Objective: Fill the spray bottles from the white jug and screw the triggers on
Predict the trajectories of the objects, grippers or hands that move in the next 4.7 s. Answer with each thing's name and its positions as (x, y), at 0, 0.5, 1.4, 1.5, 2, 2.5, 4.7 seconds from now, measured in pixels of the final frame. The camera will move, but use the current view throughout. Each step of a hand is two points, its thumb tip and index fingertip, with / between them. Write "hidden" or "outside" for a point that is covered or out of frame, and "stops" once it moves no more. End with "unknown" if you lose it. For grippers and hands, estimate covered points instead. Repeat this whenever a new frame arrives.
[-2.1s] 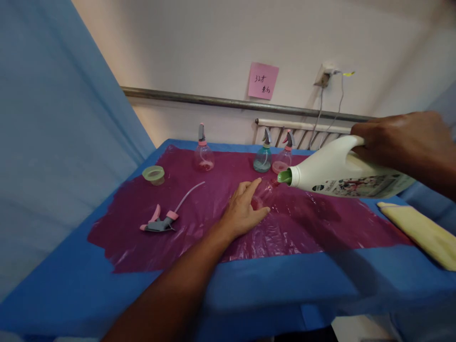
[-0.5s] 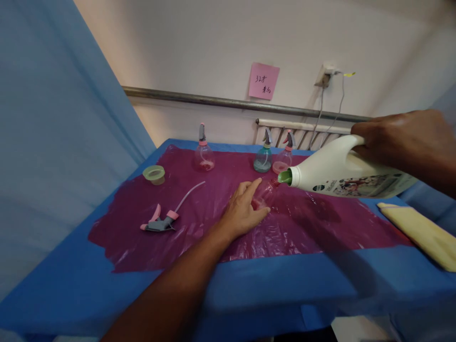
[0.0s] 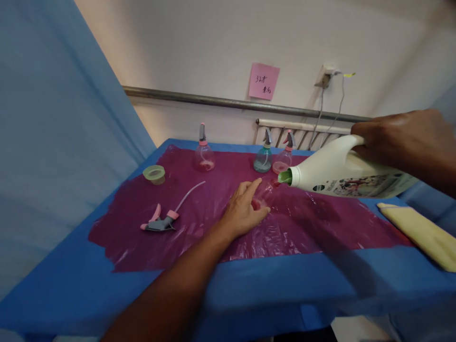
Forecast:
white jug with green spout: (349, 173) (350, 173) (350, 172) (350, 172) (349, 171) (350, 171) (338, 176)
right hand: (355, 146)/(363, 146) (355, 145)/(363, 145) (355, 144)/(364, 145) (355, 144)/(363, 145) (357, 146)/(363, 145) (357, 147)/(363, 145) (171, 226)/(171, 227)

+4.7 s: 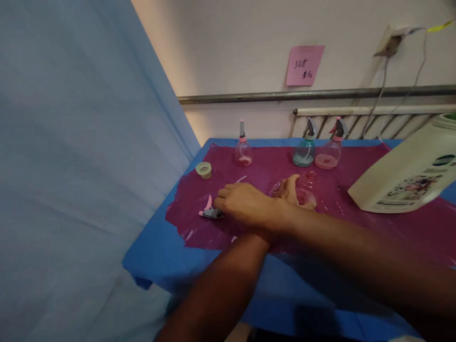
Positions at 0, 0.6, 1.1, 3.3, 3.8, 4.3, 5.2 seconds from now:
grey and pink spray trigger: (212, 212) (214, 208) (314, 110) (319, 159) stops
right hand: (223, 209)/(222, 211) (218, 207)/(221, 206) (297, 144)/(294, 127) (307, 174)/(313, 170) (311, 174)/(308, 166) stops

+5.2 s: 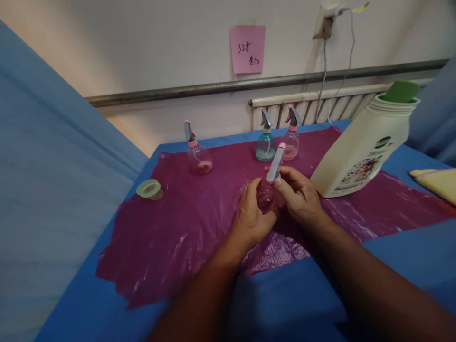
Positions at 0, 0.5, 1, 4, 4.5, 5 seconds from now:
clear pink spray bottle: (267, 195) hidden hidden (240, 155) stops
grey and pink spray trigger: (276, 163) (277, 164) (278, 165) (237, 125) stops

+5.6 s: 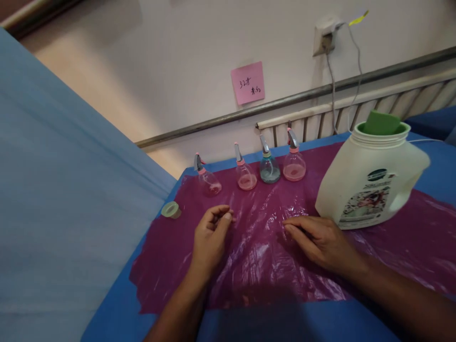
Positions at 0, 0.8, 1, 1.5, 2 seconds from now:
clear pink spray bottle: (209, 183) (209, 183) (214, 191) (270, 224) (270, 231)
grey and pink spray trigger: (199, 162) (196, 164) (198, 168) (265, 196) (264, 205)
left hand: (228, 214)/(226, 211) (216, 183)/(201, 177) (221, 191)/(206, 181) (278, 233)/(264, 206) (278, 236)/(266, 213)
right hand: (289, 230)/(282, 228) (293, 228)/(285, 228) (293, 229)/(286, 228) (294, 224)/(289, 216) (267, 224)/(279, 215)

